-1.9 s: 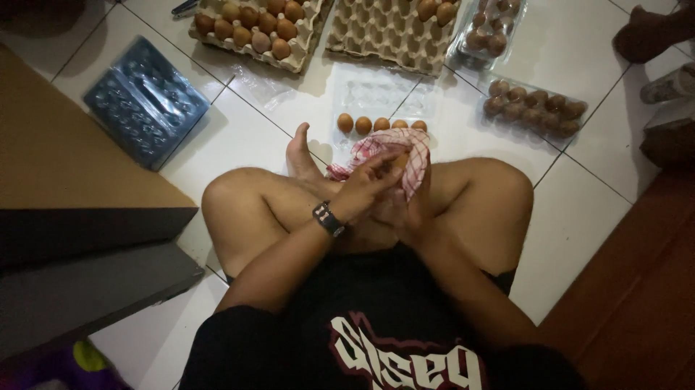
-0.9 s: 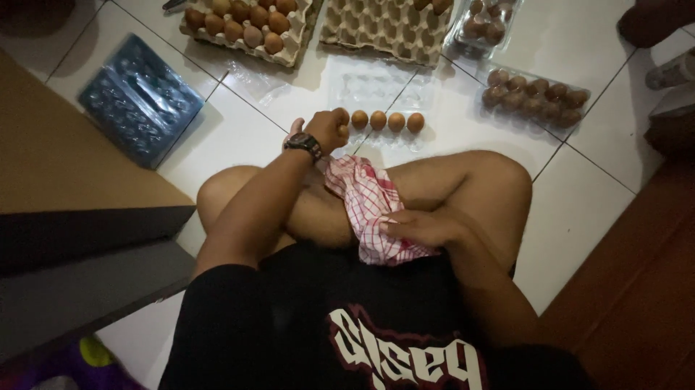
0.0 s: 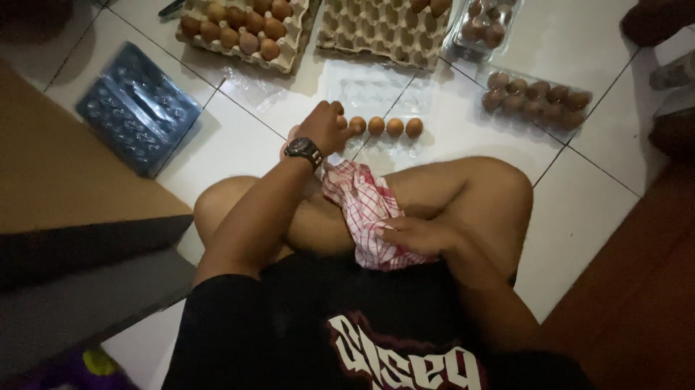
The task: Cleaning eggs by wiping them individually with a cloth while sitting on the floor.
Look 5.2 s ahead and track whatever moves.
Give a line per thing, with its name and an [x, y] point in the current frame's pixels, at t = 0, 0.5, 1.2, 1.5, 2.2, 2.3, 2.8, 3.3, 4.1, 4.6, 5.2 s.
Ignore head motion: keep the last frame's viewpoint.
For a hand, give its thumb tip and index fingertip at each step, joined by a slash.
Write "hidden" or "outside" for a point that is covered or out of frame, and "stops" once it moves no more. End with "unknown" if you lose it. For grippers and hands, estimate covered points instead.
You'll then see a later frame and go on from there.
red and white checkered cloth: [371, 214] [373, 192] [389, 179] [384, 175] [399, 208] [413, 208] [399, 202] [372, 180] [370, 175] [370, 179] [396, 208]
brown egg: [419, 4] [419, 4] outside outside [391, 141] [397, 174] [386, 190] [387, 187] [388, 183] [384, 180] [374, 165]
left hand: [355, 132]/[341, 116] [409, 26]/[404, 13] outside outside [396, 146]/[396, 117] [402, 184]/[403, 154] [391, 205]/[385, 177] [392, 198]/[388, 171] [394, 198]/[393, 169] [385, 187]/[385, 160] [363, 170]/[362, 146]
right hand: [378, 229]/[381, 238] [378, 218]/[377, 222] [379, 204]/[390, 223] [382, 209]/[380, 225] [408, 197]/[401, 194] [429, 180]/[416, 176] [405, 188]/[400, 180] [395, 189]/[405, 162] [402, 177]/[404, 156] [394, 190]/[404, 159] [413, 193]/[414, 165]

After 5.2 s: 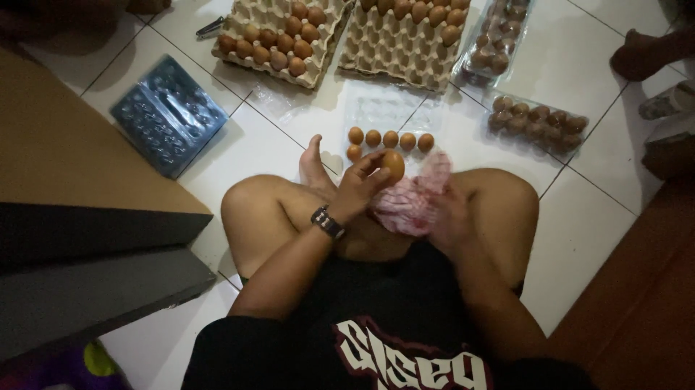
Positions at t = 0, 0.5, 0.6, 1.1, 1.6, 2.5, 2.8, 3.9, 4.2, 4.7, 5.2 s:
red and white checkered cloth: [413, 202] [417, 205] [417, 203] [411, 206] [409, 205] [410, 208] [406, 209] [401, 213] [401, 214] [399, 215] [397, 188]
brown egg: [391, 167] [394, 173] [403, 181] [401, 182] [398, 178] [404, 180] [403, 184] [404, 185] [403, 185] [401, 186] [388, 177]
left hand: [383, 168]/[382, 148] [389, 176]/[389, 155] [399, 184]/[399, 163] [405, 189]/[406, 168] [400, 186]/[399, 164] [406, 189]/[402, 166] [408, 195]/[406, 170] [403, 187]/[401, 168] [403, 187]/[400, 168] [400, 185]/[398, 166] [392, 182]/[393, 164]
right hand: [429, 187]/[429, 165] [403, 190]/[413, 159] [409, 182]/[412, 162] [420, 197]/[420, 177] [422, 183]/[418, 186] [423, 183]/[422, 180] [417, 195]/[414, 200] [420, 192]/[418, 175] [415, 191]/[412, 172] [413, 192]/[405, 176] [397, 199]/[395, 194]

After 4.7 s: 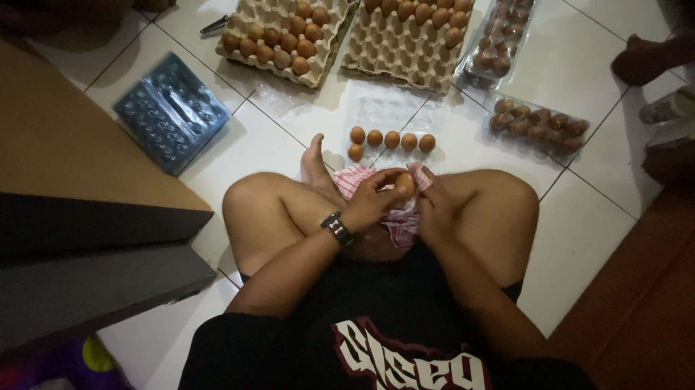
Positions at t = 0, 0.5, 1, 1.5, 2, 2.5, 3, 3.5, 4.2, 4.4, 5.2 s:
red and white checkered cloth: [402, 214] [400, 188] [399, 188] [398, 192] [401, 194] [403, 185] [394, 211] [397, 199] [398, 191] [392, 209] [393, 203]
brown egg: [404, 185] [391, 177] [394, 167] [394, 168] [394, 172] [394, 182] [403, 186] [397, 181] [394, 175] [399, 183] [396, 180]
left hand: [403, 184]/[401, 166] [396, 182]/[397, 164] [392, 177]/[395, 161] [390, 175]/[394, 161] [392, 175]/[396, 155] [396, 181]/[397, 164] stops
right hand: [416, 191]/[408, 175] [401, 198]/[399, 194] [395, 204]/[394, 194] [400, 208]/[396, 200] [401, 204]/[400, 188] [401, 203]/[402, 189] [408, 192]/[415, 170] [397, 194]/[405, 168] [387, 210]/[398, 178] [402, 197]/[404, 170] [392, 200]/[398, 177]

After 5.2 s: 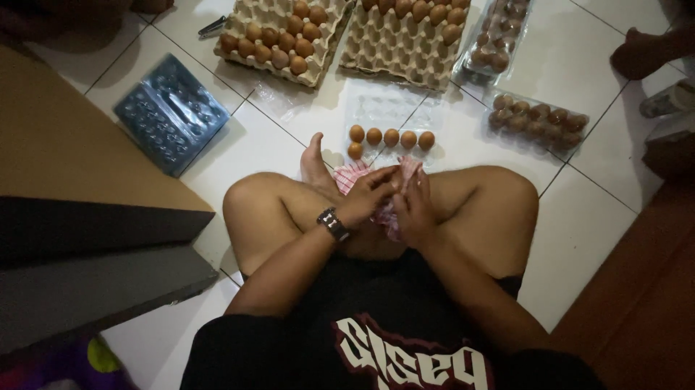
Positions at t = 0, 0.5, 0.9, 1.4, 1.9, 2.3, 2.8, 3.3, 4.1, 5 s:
red and white checkered cloth: [393, 202] [390, 207] [388, 207] [387, 205] [397, 185] [389, 204] [391, 199] [396, 193] [391, 203] [388, 202]

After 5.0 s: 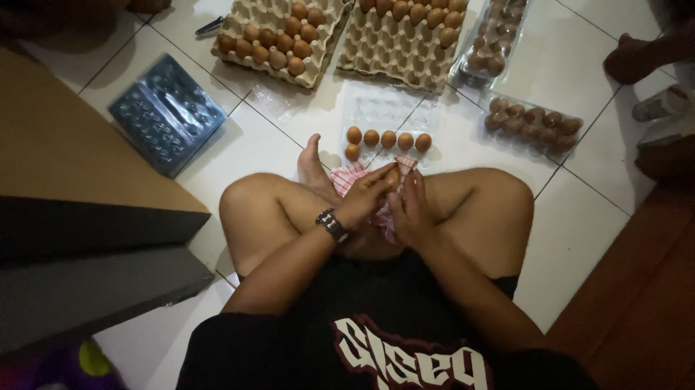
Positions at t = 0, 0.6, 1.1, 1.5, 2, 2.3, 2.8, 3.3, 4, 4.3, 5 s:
red and white checkered cloth: [387, 202] [393, 185] [393, 184] [394, 184] [394, 187] [391, 203] [390, 204] [390, 204] [391, 185] [387, 204] [393, 185]
right hand: [389, 195]/[402, 164] [381, 205]/[388, 173] [380, 208]/[387, 182] [384, 203]/[392, 173] [384, 205]/[393, 173] [397, 189]/[402, 169] [398, 189]/[404, 164] [399, 186]/[398, 166] [374, 212]/[385, 174] [402, 189]/[405, 167] [380, 210]/[392, 177]

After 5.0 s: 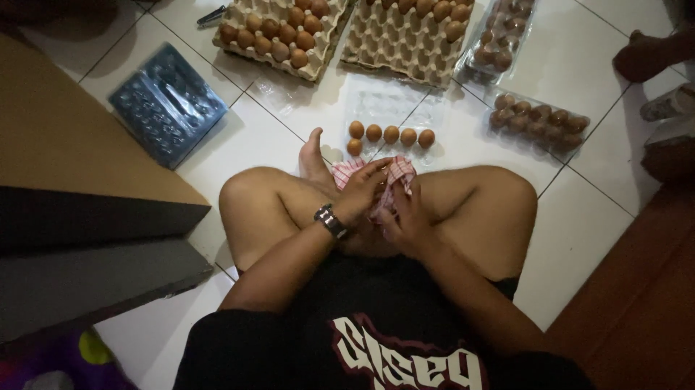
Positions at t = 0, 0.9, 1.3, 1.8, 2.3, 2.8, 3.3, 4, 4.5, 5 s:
right hand: [380, 208]/[393, 174] [380, 209]/[390, 175] [382, 205]/[391, 172] [373, 212]/[385, 178] [378, 211]/[390, 175] [376, 209]/[387, 176] [379, 210]/[391, 176] [395, 188]/[406, 162] [395, 193]/[404, 164] [391, 194]/[403, 164]

